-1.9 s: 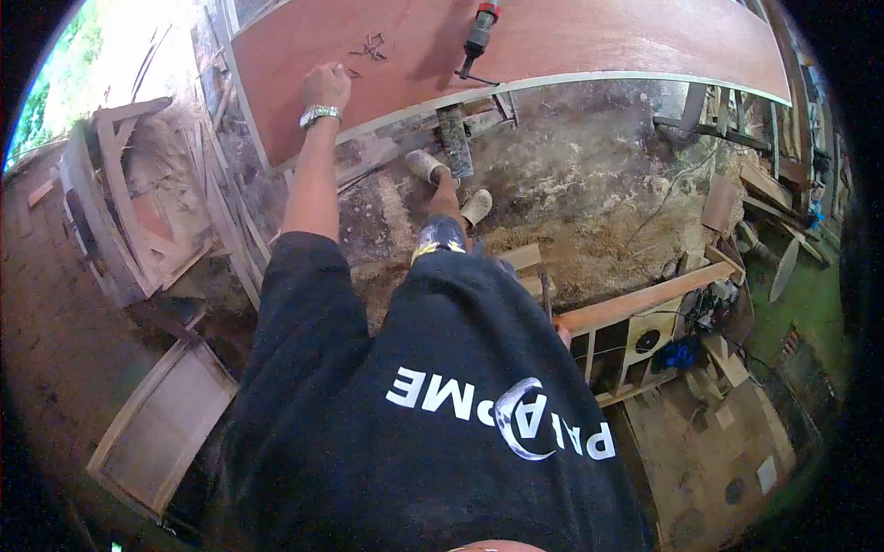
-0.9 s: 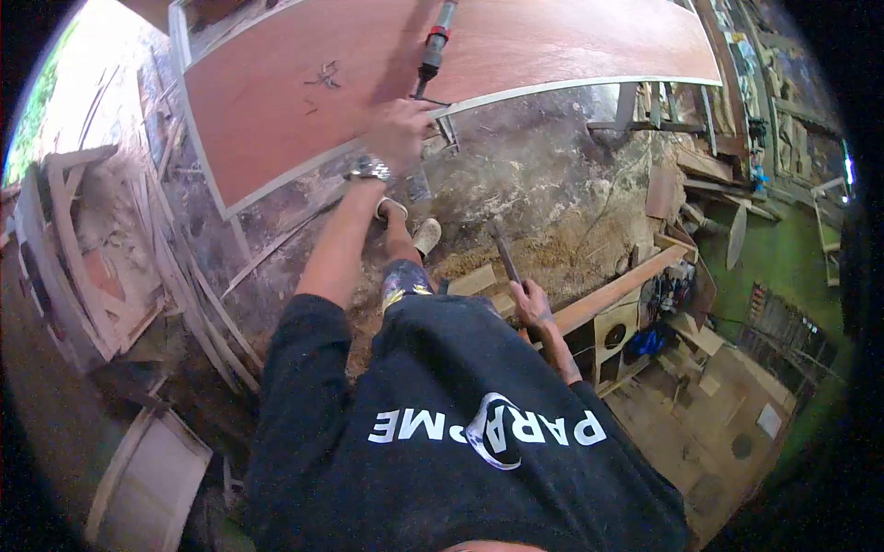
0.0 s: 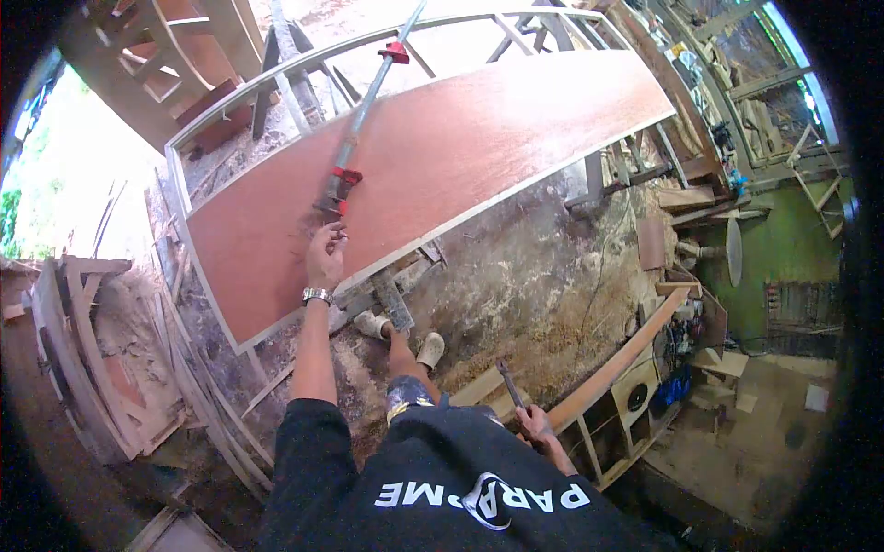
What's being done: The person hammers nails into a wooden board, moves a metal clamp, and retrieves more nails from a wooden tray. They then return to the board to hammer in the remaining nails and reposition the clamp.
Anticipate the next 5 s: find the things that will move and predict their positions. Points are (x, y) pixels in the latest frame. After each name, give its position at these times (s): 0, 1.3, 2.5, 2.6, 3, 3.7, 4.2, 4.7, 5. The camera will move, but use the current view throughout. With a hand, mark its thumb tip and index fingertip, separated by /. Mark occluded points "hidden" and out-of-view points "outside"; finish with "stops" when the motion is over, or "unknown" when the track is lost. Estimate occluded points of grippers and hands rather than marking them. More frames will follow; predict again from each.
claw hammer: (514, 393) (502, 366) (416, 264) (420, 258) (426, 255) (423, 266) (420, 264) (435, 267) (468, 297)
metal pipe clamp with red jaws: (344, 174) (305, 263) stops
left hand: (343, 239)/(343, 234) (384, 249)/(385, 244) (380, 249)/(384, 244) (381, 250)/(387, 244) (384, 248)/(383, 244) (376, 255)/(372, 252) (363, 260)/(365, 255) (327, 231)/(321, 224) (329, 262)/(331, 247)
right hand: (517, 409)/(522, 414) (513, 390)/(518, 396) (431, 299)/(439, 293) (426, 294)/(437, 286) (425, 299)/(438, 292) (422, 301)/(434, 295) (431, 296)/(440, 296) (440, 299)/(451, 301) (467, 331)/(472, 334)

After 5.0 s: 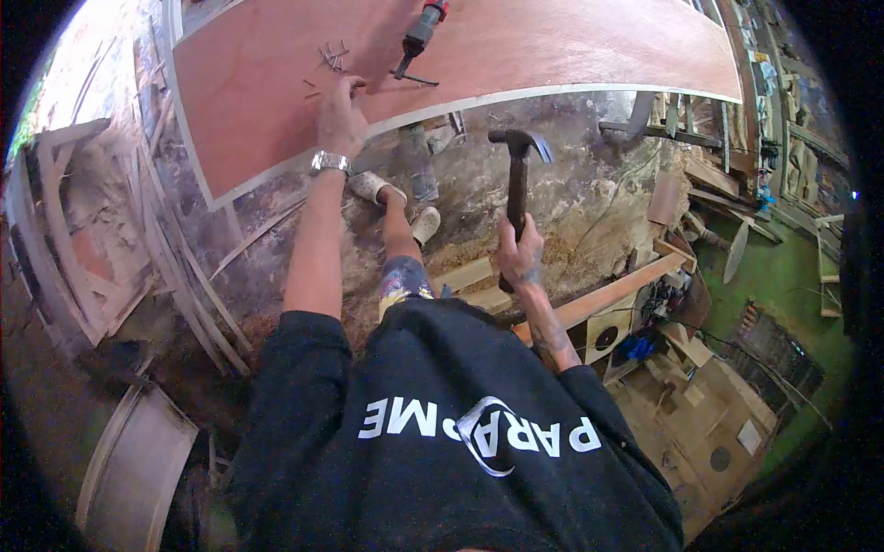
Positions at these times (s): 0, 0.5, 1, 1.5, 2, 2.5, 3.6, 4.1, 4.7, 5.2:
claw hammer: (517, 182) (482, 208) (422, 137) (416, 128) (408, 145) (408, 132) (438, 152) (436, 149) (420, 149) (346, 156)
small metal nail: (358, 87) (365, 114) (367, 112) (366, 115) hidden hidden hidden hidden hidden hidden
left hand: (355, 98)/(362, 80) (364, 114)/(370, 106) (358, 115)/(368, 109) (361, 117)/(369, 112) (356, 112)/(359, 101) (351, 110)/(351, 101) (305, 120)/(306, 113) (302, 132)/(304, 121) (298, 137)/(309, 127) (304, 134)/(309, 131)
right hand: (506, 221)/(508, 225) (480, 248)/(484, 245) (429, 189)/(441, 184) (420, 184)/(436, 176) (420, 184)/(436, 180) (420, 179)/(432, 172) (443, 192)/(457, 189) (442, 190)/(457, 186) (425, 193)/(441, 190) (365, 195)/(379, 184)

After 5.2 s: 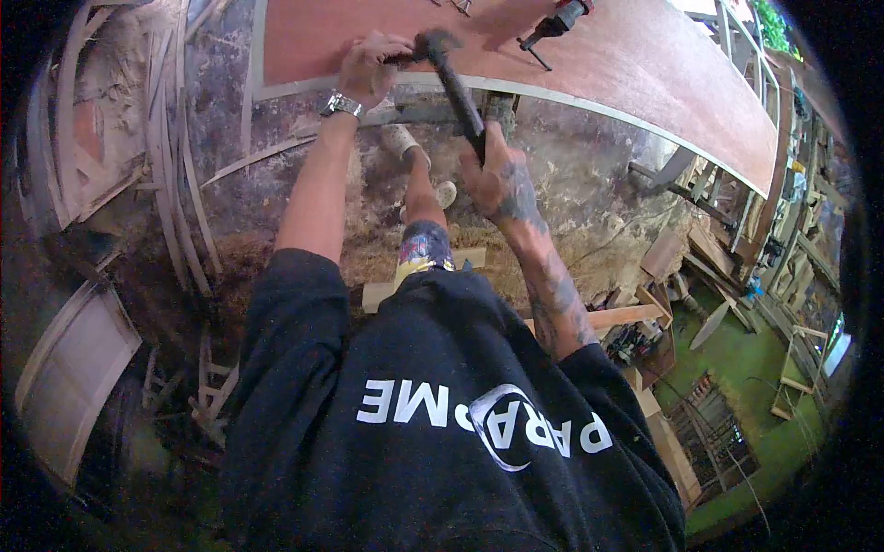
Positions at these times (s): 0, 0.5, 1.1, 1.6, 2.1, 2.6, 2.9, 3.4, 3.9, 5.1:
claw hammer: (457, 94) (463, 73) (453, 97) (468, 93) (540, 136) (539, 139) (540, 136) (438, 85) (396, 62) (374, 98)
small metal nail: hidden hidden hidden hidden outside (323, 46) (330, 65) (334, 65) (333, 66) hidden
left hand: (404, 56)/(411, 54) (404, 58)/(412, 49) (397, 50)/(408, 37) (402, 50)/(410, 37) (429, 3)/outside (322, 50)/(325, 44) (332, 67)/(335, 59) (326, 68)/(333, 60) (327, 67)/(334, 63) (317, 59)/(317, 51)
right hand: (463, 143)/(479, 137) (467, 136)/(487, 133) (465, 149)/(478, 143) (473, 146)/(486, 138) (533, 175)/(545, 176) (528, 178)/(536, 177) (527, 173)/(536, 179) (445, 144)/(461, 139) (398, 127)/(416, 115) (400, 144)/(407, 128)

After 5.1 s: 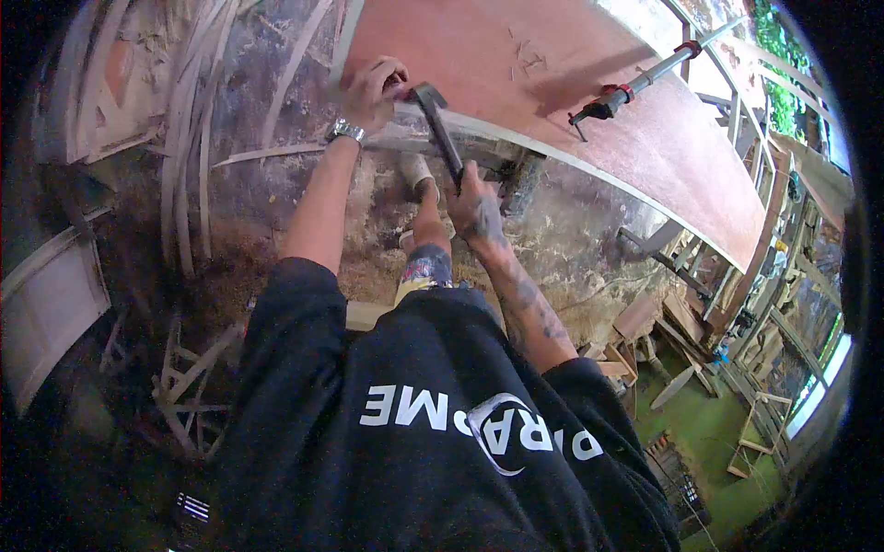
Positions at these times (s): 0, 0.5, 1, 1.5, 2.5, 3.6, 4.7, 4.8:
claw hammer: (442, 134) (443, 126) (547, 178) (538, 177) (300, 162) (320, 133) (312, 144) (318, 120)
small metal nail: hidden hidden hidden (523, 55) (350, 70) (346, 79) hidden hidden
left hand: (397, 81)/(401, 74) (396, 81)/(394, 71) (420, 85)/(421, 67) (505, 66)/(520, 65) (344, 67)/(357, 76) (340, 71)/(352, 79) (349, 56)/(369, 58) (349, 57)/(369, 59)
right hand: (455, 180)/(464, 168) (450, 174)/(466, 169) (527, 210)/(539, 219) (513, 203)/(523, 208) (261, 161)/(249, 169) (258, 120)/(290, 147) (262, 133)/(278, 147) (268, 140)/(282, 148)

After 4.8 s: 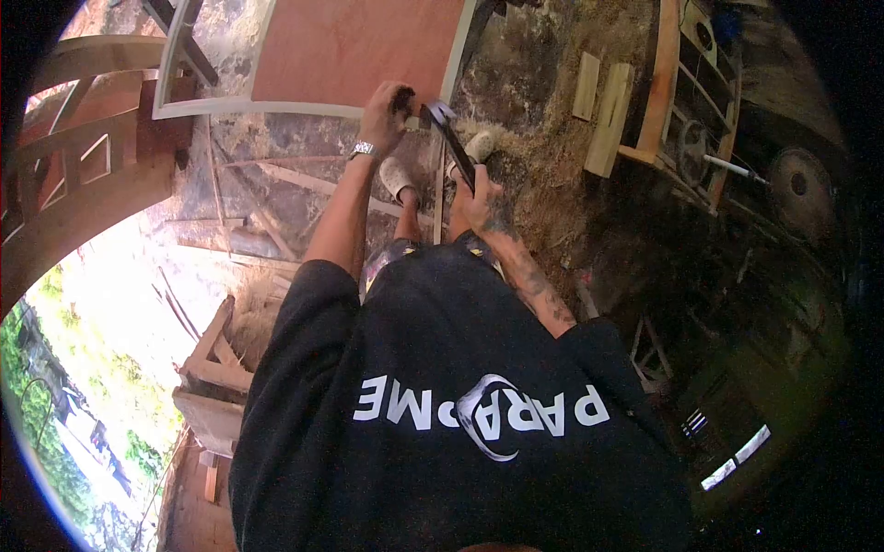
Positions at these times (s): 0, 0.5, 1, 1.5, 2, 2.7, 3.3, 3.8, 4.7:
claw hammer: (453, 141) (463, 133) (496, 116) (593, 130) (584, 141) (489, 172) (442, 129) (389, 123) (425, 109)
small metal nail: hidden hidden hidden outside (339, 77) (352, 98) (357, 102) (353, 101) hidden
left hand: (402, 109)/(409, 91) (399, 108)/(405, 91) (423, 105)/(420, 80) outside (334, 76)/(331, 68) (348, 101)/(352, 88) (354, 104)/(356, 95) (346, 108)/(354, 94) (336, 102)/(338, 88)
right hand: (465, 186)/(476, 173) (466, 175)/(477, 158) (493, 155)/(505, 151) (594, 157)/(605, 155) (578, 160)/(585, 165) (490, 211)/(496, 215) (443, 171)/(453, 169) (405, 167)/(418, 149) (398, 166)/(419, 141)

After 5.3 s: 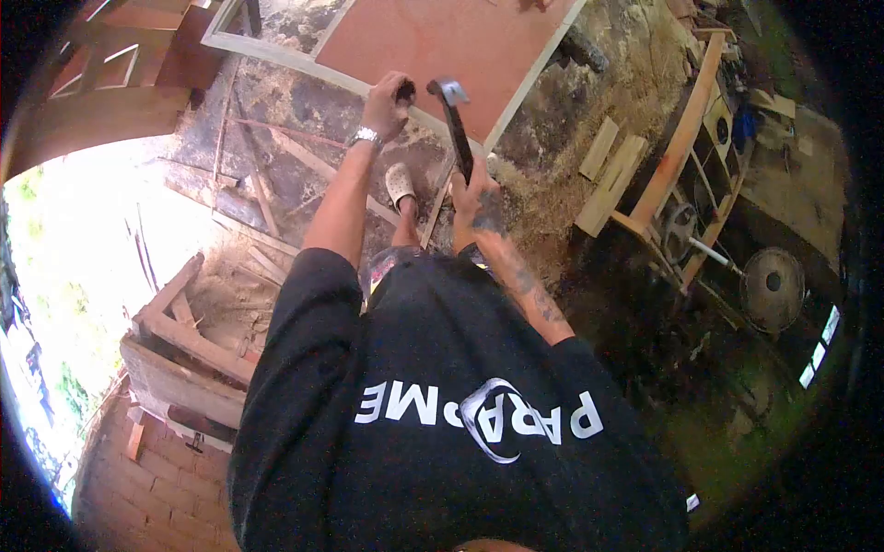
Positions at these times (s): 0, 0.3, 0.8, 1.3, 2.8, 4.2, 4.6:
claw hammer: (456, 128) (456, 129) (526, 128) (526, 129) (438, 100) (428, 110) (403, 113)
small metal nail: hidden hidden hidden (457, 2) (373, 82) hidden hidden
left hand: (401, 95)/(408, 84) (410, 94)/(410, 84) outside (464, 7)/(453, 2) (363, 85)/(376, 75) (354, 72)/(361, 62) (350, 76)/(361, 64)
right hand: (453, 171)/(469, 155) (465, 171)/(477, 157) (541, 154)/(549, 148) (546, 155)/(550, 140) (432, 143)/(444, 133) (405, 147)/(425, 140) (406, 149)/(419, 136)

